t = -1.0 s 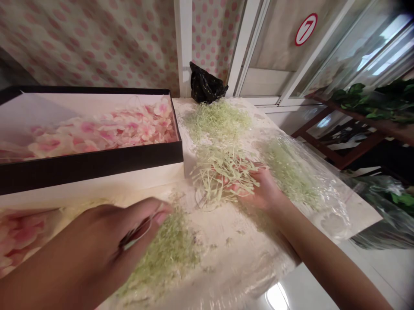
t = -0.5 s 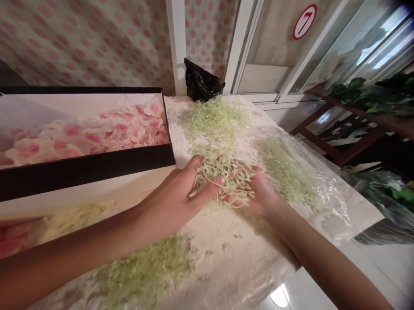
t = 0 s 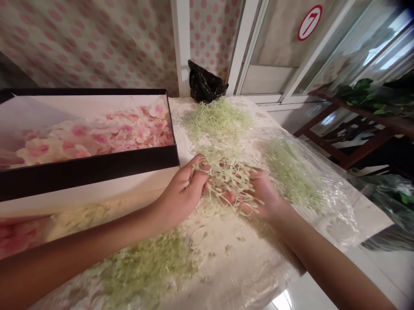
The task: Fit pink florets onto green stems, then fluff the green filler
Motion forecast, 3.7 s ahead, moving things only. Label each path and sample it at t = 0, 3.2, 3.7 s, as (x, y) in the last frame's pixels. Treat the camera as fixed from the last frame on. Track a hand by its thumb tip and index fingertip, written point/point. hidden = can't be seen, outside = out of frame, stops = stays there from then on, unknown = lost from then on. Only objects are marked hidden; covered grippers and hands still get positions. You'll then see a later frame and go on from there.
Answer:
tangled bunch of pale green stems: (228, 181) (207, 195) (205, 199)
left hand: (205, 168)/(206, 165) (178, 188)/(174, 200) (171, 187)/(164, 207)
right hand: (226, 172)/(217, 169) (226, 175)/(228, 181) (227, 177)/(227, 184)

